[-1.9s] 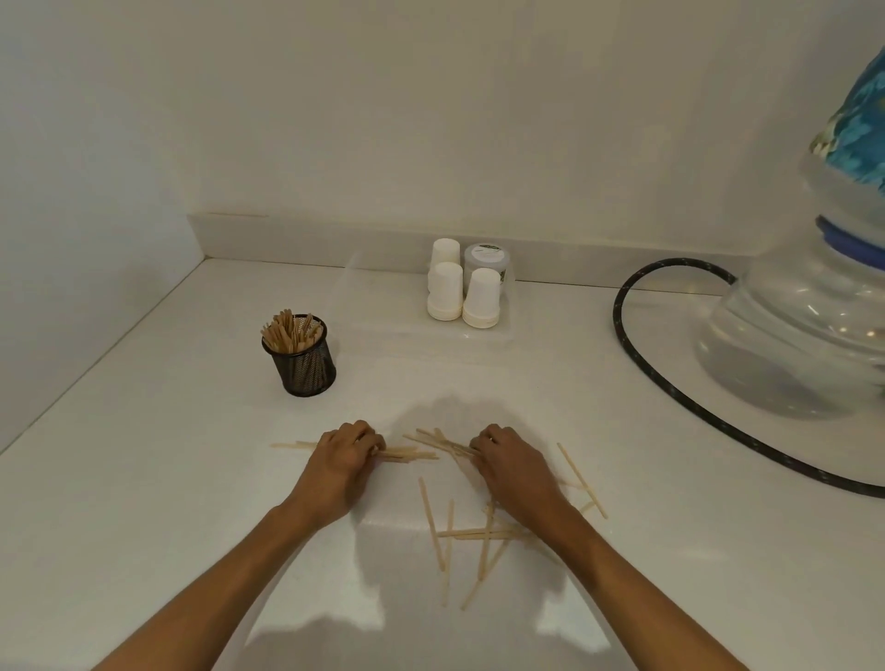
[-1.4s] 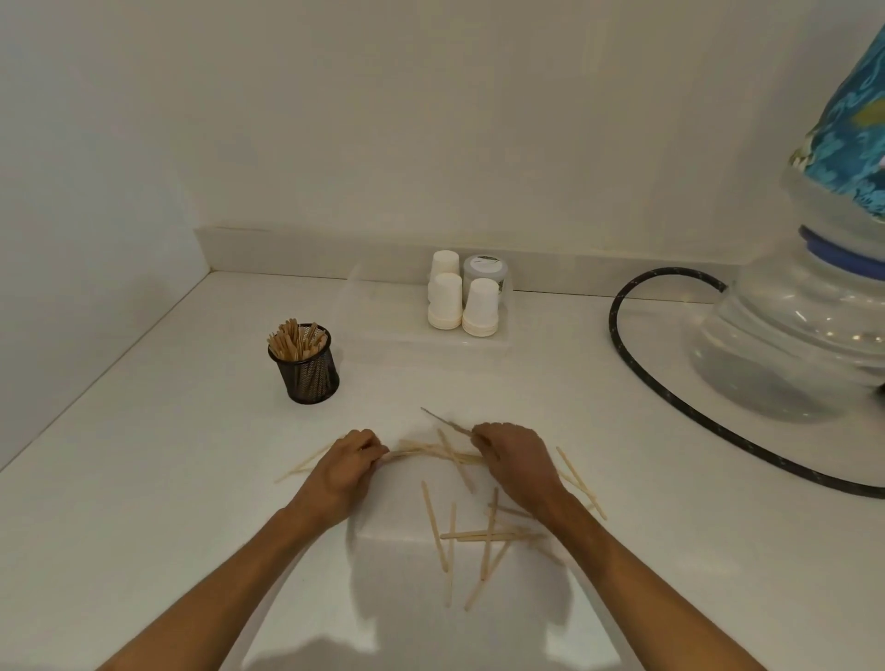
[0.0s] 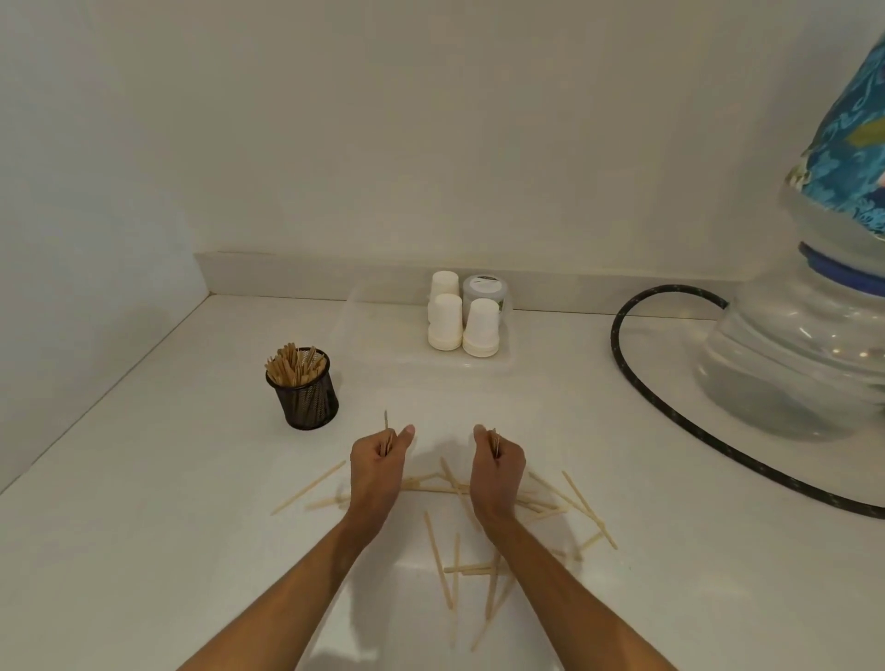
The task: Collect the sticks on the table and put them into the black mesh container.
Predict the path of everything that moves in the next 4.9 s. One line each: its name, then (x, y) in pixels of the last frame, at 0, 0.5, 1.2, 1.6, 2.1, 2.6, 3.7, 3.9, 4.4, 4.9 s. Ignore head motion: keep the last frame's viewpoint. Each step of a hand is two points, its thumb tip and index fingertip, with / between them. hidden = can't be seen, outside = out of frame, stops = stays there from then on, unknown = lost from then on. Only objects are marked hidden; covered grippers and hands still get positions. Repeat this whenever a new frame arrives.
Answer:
bunch of wooden sticks: (387, 440) (389, 445) (383, 443) (384, 445) (384, 450) (303, 375) (295, 353) (293, 371) hidden hidden
bunch of wooden sticks: (494, 443) (486, 446) (489, 447) (480, 449) (475, 457) (407, 379) (313, 354) (303, 370) hidden hidden
left hand: (410, 429)/(389, 465) (409, 431)/(398, 470) (407, 423)/(397, 469) (407, 425)/(406, 473) (405, 430)/(415, 480) (285, 328)/(329, 359) (299, 305)/(315, 326) (298, 328)/(306, 356) (264, 353)/(277, 368) (254, 422)/(256, 436)
right hand: (479, 430)/(492, 466) (469, 428)/(485, 465) (471, 421)/(482, 465) (461, 428)/(476, 469) (461, 428)/(465, 475) (423, 335)/(389, 366) (321, 308)/(304, 326) (309, 335)/(297, 356) (320, 318)/(321, 319) (375, 375)/(369, 378)

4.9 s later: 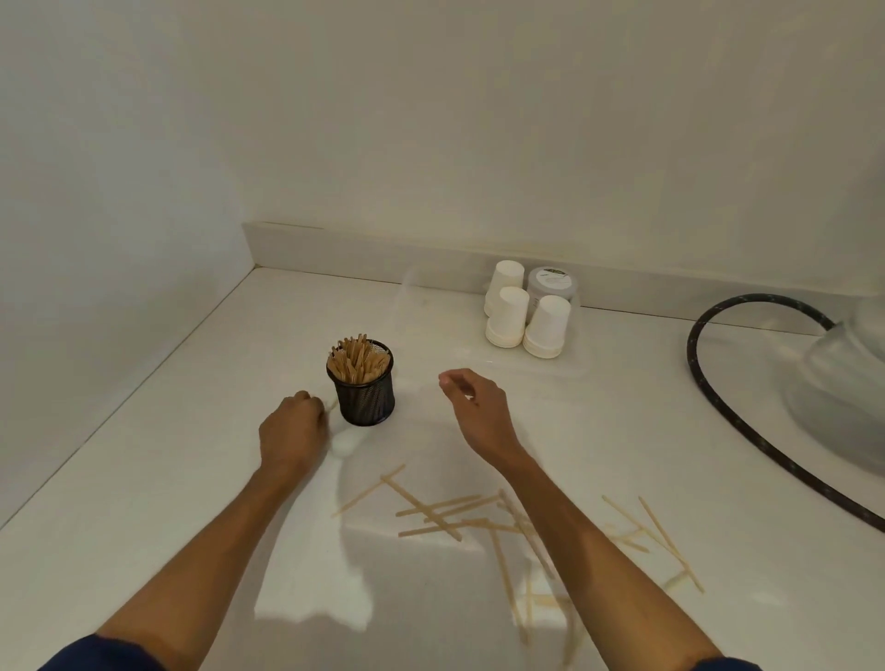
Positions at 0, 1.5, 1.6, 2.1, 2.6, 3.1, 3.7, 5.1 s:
bunch of wooden sticks: hidden (460, 512) (462, 510) (466, 506) (466, 504) (466, 500) (465, 500) (466, 442)
bunch of wooden sticks: hidden (547, 527) (540, 525) (506, 514) (506, 499) (505, 497) (505, 493) (589, 447)
left hand: (310, 414)/(311, 429) (464, 526)/(441, 529) (458, 520)/(442, 531) (456, 510)/(452, 514) (425, 545)/(438, 551) (441, 513)/(444, 523) (429, 531)/(436, 538) (483, 454)/(482, 485)
right hand: (444, 378)/(436, 379) (577, 541)/(570, 514) (567, 532)/(557, 509) (508, 521)/(509, 495) (532, 512)/(520, 508) (536, 509)/(519, 500) (528, 498)/(518, 495) (564, 439)/(579, 482)

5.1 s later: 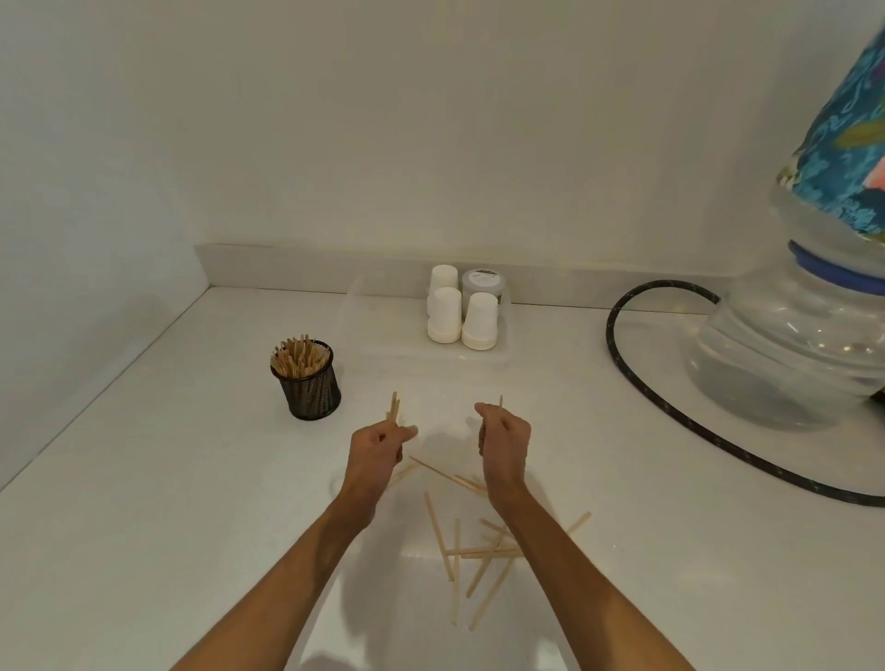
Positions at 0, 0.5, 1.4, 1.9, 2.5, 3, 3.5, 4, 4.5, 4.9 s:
bunch of wooden sticks: (393, 416) (387, 460) (264, 327) (288, 343) (298, 361) hidden hidden hidden hidden hidden
bunch of wooden sticks: (501, 412) (482, 459) (375, 334) (322, 343) (307, 357) hidden hidden hidden hidden hidden
bunch of wooden sticks: hidden hidden (383, 486) (383, 486) (383, 486) (383, 486) (383, 486) (403, 495) (432, 511) (437, 509)
bunch of wooden sticks: hidden hidden hidden hidden hidden hidden (507, 541) (503, 532) (483, 523) (476, 501)
left hand: (411, 427)/(406, 452) (409, 454)/(391, 487) (250, 289)/(288, 304) (282, 314)/(304, 327) (292, 331)/(310, 350) (282, 342)/(279, 336) (382, 467)/(361, 451) (391, 518)/(390, 522) (484, 575)/(424, 521) (418, 522)/(418, 524)
right hand: (480, 409)/(493, 443) (461, 445)/(478, 479) (389, 299)/(349, 317) (315, 314)/(302, 328) (307, 327)/(297, 349) (374, 360)/(370, 363) (481, 462)/(480, 435) (520, 531)/(518, 510) (496, 554)/(491, 501) (488, 503)/(481, 487)

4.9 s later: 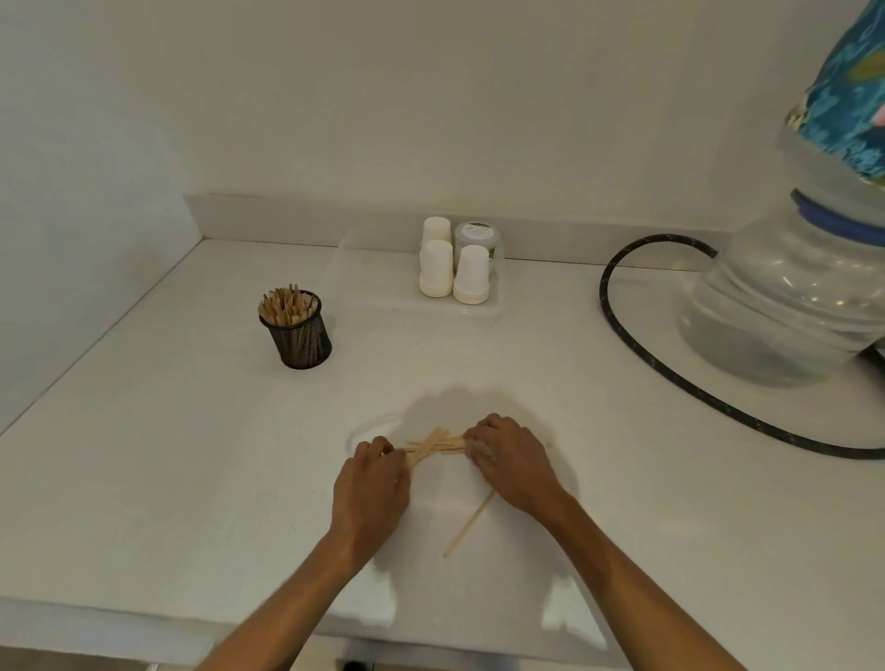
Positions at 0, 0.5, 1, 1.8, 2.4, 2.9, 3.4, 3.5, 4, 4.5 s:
bunch of wooden sticks: (418, 450) (414, 445) (413, 444) (382, 388) (365, 405) (364, 404) (374, 414) (374, 414) (375, 415) (368, 394)
bunch of wooden sticks: (456, 444) (440, 437) (437, 440) (453, 393) (489, 407) (492, 392) (498, 433) (491, 434) (470, 435) (484, 405)
left hand: (399, 461)/(400, 464) (396, 444)/(397, 452) (392, 458)/(398, 459) (367, 407)/(375, 415) (403, 393)/(379, 426) (396, 393)/(371, 434) (401, 410)/(373, 449) (401, 409)/(376, 449) (402, 410)/(382, 449) (394, 384)/(393, 431)
right hand: (468, 446)/(462, 432) (442, 438)/(438, 424) (440, 434)/(439, 431) (467, 402)/(458, 400) (463, 394)/(486, 426) (466, 395)/(481, 418) (490, 450)/(492, 433) (490, 443)/(490, 436) (483, 438)/(492, 432) (482, 394)/(477, 404)

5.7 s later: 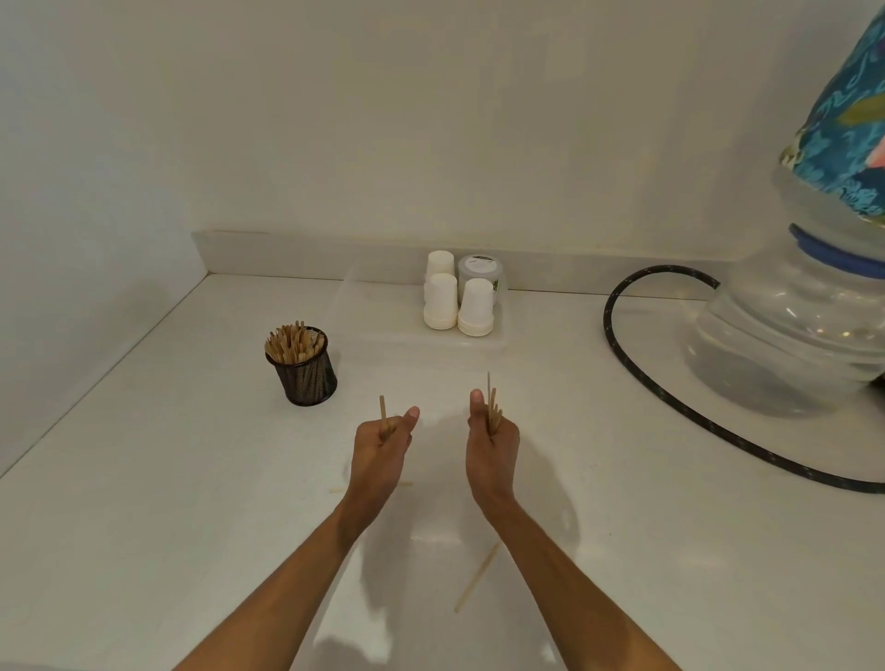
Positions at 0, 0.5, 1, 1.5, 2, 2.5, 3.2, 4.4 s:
bunch of wooden sticks: (384, 422) (391, 453) (394, 449) (302, 365) (280, 291) (291, 313) (295, 343) hidden
bunch of wooden sticks: (492, 412) (485, 442) (480, 451) (402, 371) (325, 310) (318, 331) (315, 336) hidden
left hand: (413, 410)/(402, 451) (419, 431)/(397, 477) (412, 434)/(411, 487) (295, 327)/(334, 354) (265, 250)/(297, 267) (291, 282)/(311, 304) (310, 310)/(324, 318) (354, 381)/(356, 384)
right hand: (476, 393)/(484, 442) (469, 417)/(485, 458) (467, 427)/(472, 473) (421, 327)/(381, 357) (330, 272)/(303, 292) (317, 293)/(309, 308) (323, 298)/(318, 309) (411, 398)/(406, 393)

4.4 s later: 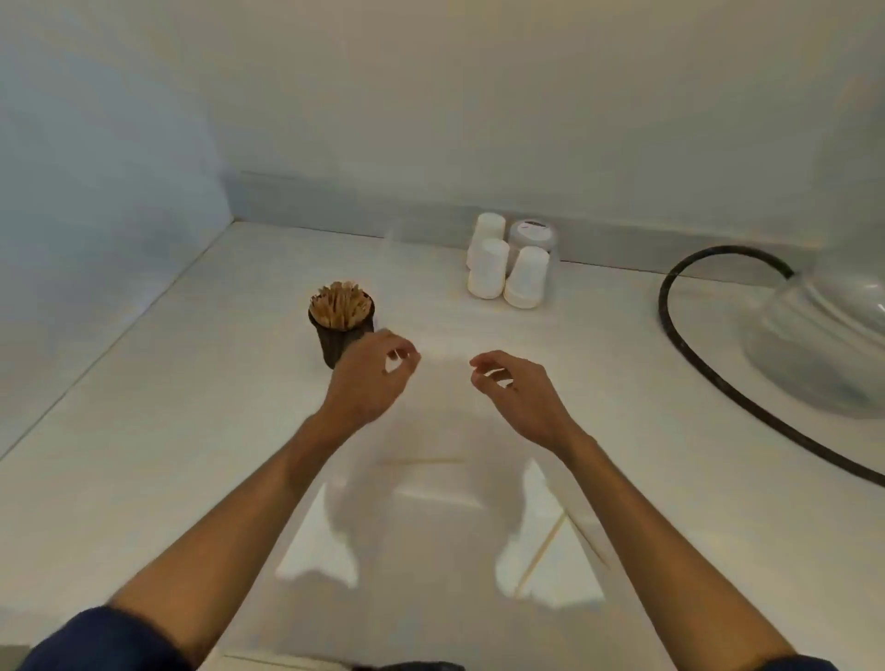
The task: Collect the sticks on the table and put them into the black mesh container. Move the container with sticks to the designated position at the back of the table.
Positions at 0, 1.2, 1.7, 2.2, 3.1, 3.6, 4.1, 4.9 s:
black mesh container: (342, 329) (342, 329) (342, 329) (342, 329) (342, 329) (342, 329) (360, 334) (490, 358)
wooden stick: (420, 461) (448, 465) (414, 446) (366, 360) (331, 259) (336, 299) hidden hidden
pair of wooden sticks: (542, 552) (542, 507) (525, 487) (489, 411) (376, 247) (356, 300) hidden hidden
left hand: (414, 353)/(414, 355) (419, 475)/(424, 482) (400, 449)/(420, 447) (357, 366)/(374, 352) (330, 256)/(335, 221) (327, 277)/(340, 280) (338, 288)/(344, 286) (428, 346)/(419, 332)
right hand: (473, 375)/(467, 369) (551, 503)/(548, 522) (548, 502)/(535, 492) (488, 410)/(486, 409) (374, 258)/(394, 210) (364, 288)/(361, 289) (334, 343)/(380, 290) (463, 373)/(499, 334)

